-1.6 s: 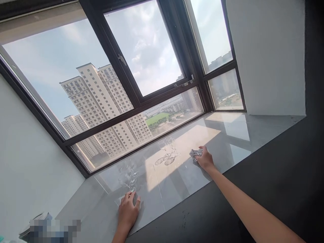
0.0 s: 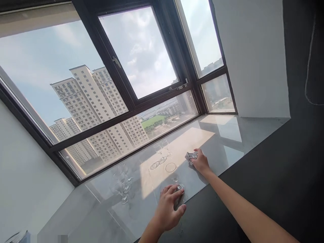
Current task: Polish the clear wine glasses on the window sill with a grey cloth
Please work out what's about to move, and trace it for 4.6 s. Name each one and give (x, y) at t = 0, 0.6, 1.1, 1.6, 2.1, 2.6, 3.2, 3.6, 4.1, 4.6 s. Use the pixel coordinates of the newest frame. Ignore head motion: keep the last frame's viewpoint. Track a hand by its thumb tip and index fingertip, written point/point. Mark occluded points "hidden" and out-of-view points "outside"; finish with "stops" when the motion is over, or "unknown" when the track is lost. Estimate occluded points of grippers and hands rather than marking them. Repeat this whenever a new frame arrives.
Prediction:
clear wine glass: (173, 174) (146, 178) (138, 169) stops
clear wine glass: (158, 151) (158, 151) (158, 151) (158, 151) (159, 154) (158, 170) (137, 178) stops
clear wine glass: (165, 146) (165, 146) (165, 146) (165, 146) (165, 146) (165, 146) (165, 146) (165, 146) (166, 148) (166, 153)
left hand: (186, 204)/(184, 189) (154, 196)/(155, 189) (147, 177)/(145, 175) (147, 174)/(148, 174) (170, 162)/(167, 158) (175, 192)/(170, 180) (150, 191)/(147, 184) (146, 185)/(147, 183) (178, 160)/(174, 154) (178, 166)/(175, 160)

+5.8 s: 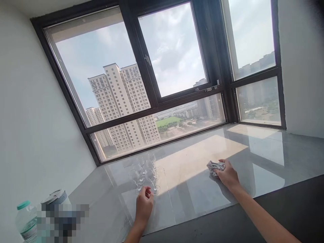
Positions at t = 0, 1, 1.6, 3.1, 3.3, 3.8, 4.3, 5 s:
grey cloth: (215, 168) (198, 170) (193, 169) (200, 167) (201, 166) (200, 166) stops
clear wine glass: (148, 181) (178, 165) (183, 176) (183, 169) (176, 164) (176, 162) (184, 150) (185, 151)
left hand: (152, 190)/(152, 190) (176, 172)/(175, 168) (179, 176)/(182, 179) (176, 173)/(180, 174) (176, 170)/(180, 172) (182, 172)/(182, 173) (187, 160)/(188, 159) (157, 171)/(148, 166)
right hand: (214, 167)/(218, 161) (202, 172)/(199, 162) (197, 173)/(194, 163) (200, 167)/(204, 160) (201, 167)/(206, 161) (201, 167)/(205, 160) (201, 167)/(205, 160) (199, 168)/(202, 161)

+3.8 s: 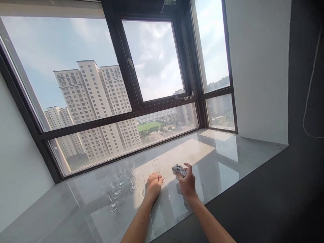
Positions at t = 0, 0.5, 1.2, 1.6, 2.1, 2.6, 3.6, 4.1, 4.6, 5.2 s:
grey cloth: (179, 171) (179, 170) (178, 172) (178, 173) (173, 176) (164, 185) (174, 171) (179, 169) stops
clear wine glass: (131, 180) (131, 180) (131, 180) (131, 177) (156, 176) (153, 186) (162, 175) (166, 168) (167, 163) (168, 160)
clear wine glass: (156, 168) (164, 155) stops
left hand: (162, 178)/(162, 180) (167, 166)/(168, 164) (136, 181)/(126, 176) (135, 183)/(126, 179) (150, 183)/(154, 175) (144, 184)/(146, 176) (158, 182)/(159, 184) (165, 176)/(168, 176) (171, 171)/(170, 166) (157, 171)/(160, 172)
right hand: (179, 171)/(183, 164) (180, 171)/(183, 164) (178, 172)/(181, 165) (178, 172)/(180, 166) (175, 178)/(173, 168) (169, 189)/(163, 177) (176, 174)/(177, 166) (179, 171)/(183, 164) stops

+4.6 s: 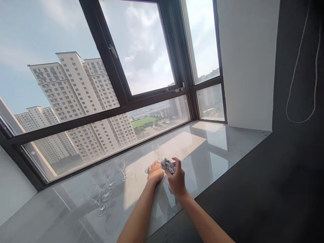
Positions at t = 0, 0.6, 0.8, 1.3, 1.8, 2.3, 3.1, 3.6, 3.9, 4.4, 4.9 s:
grey cloth: (168, 166) (168, 167) (168, 167) (167, 167) (163, 171) (163, 172) (163, 178) (188, 163) stops
clear wine glass: (98, 200) (98, 200) (98, 200) (97, 191) (146, 172) (149, 175) (150, 178) (151, 172) (159, 172) (164, 163) (164, 163)
left hand: (163, 167)/(162, 161) (147, 169)/(151, 169) (118, 183)/(113, 178) (104, 193)/(96, 192) (145, 179)/(144, 174) (149, 181)/(150, 178) (141, 182)/(148, 179) (152, 178)/(150, 187) (163, 179)/(164, 181) (168, 171)/(166, 165) (117, 180)/(112, 175)
right hand: (169, 168)/(171, 159) (169, 169)/(171, 160) (169, 169)/(171, 160) (168, 169)/(171, 160) (166, 172)/(165, 163) (164, 173)/(166, 162) (166, 180)/(162, 168) (186, 163)/(189, 154) stops

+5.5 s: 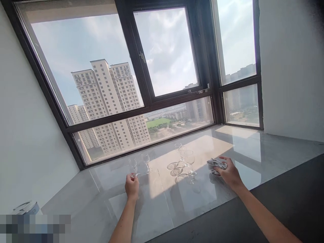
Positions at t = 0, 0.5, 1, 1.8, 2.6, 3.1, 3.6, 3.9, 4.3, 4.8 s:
grey cloth: (217, 165) (170, 184) (173, 169) (177, 172) (177, 171) (178, 172) (177, 174) (174, 177) (179, 171) (178, 171)
clear wine glass: (133, 172) (159, 176) (159, 175) (155, 171) (168, 154) stops
clear wine glass: (147, 162) (147, 162) (147, 162) (147, 162) (147, 162) (146, 162) (166, 165) (166, 174) (169, 170) (161, 168)
left hand: (136, 176)/(134, 173) (155, 180)/(159, 177) (154, 178)/(159, 173) (158, 176)/(160, 177) (168, 162)/(166, 160) (149, 165)/(141, 163) (162, 170)/(161, 167) (163, 180)/(167, 180) (162, 177)/(168, 177) (170, 171)/(172, 175)
right hand: (214, 164)/(218, 158) (182, 189)/(171, 186) (177, 173)/(173, 163) (180, 175)/(179, 165) (182, 176)/(179, 164) (181, 176)/(179, 166) (181, 177)/(179, 165) (179, 182)/(174, 168) (182, 174)/(182, 164) (181, 174)/(182, 164)

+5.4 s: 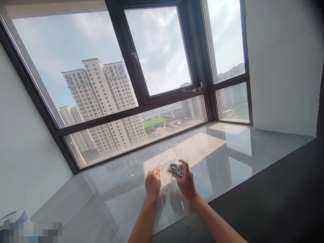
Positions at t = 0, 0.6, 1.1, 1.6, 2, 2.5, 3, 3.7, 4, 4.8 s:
grey cloth: (175, 169) (174, 173) (200, 157) stops
clear wine glass: (163, 167) (166, 170) (162, 164) (162, 165) (166, 161) (168, 160) stops
left hand: (156, 174)/(160, 173) (159, 176)/(163, 173) (167, 173)/(168, 175) (170, 177)/(169, 179) (172, 172)/(165, 167) (174, 168)/(168, 165) (173, 167)/(168, 165) (133, 170)/(124, 170) (134, 169)/(126, 168) (138, 172)/(135, 169)
right hand: (177, 172)/(178, 162) (176, 176)/(175, 165) (198, 160)/(205, 153) stops

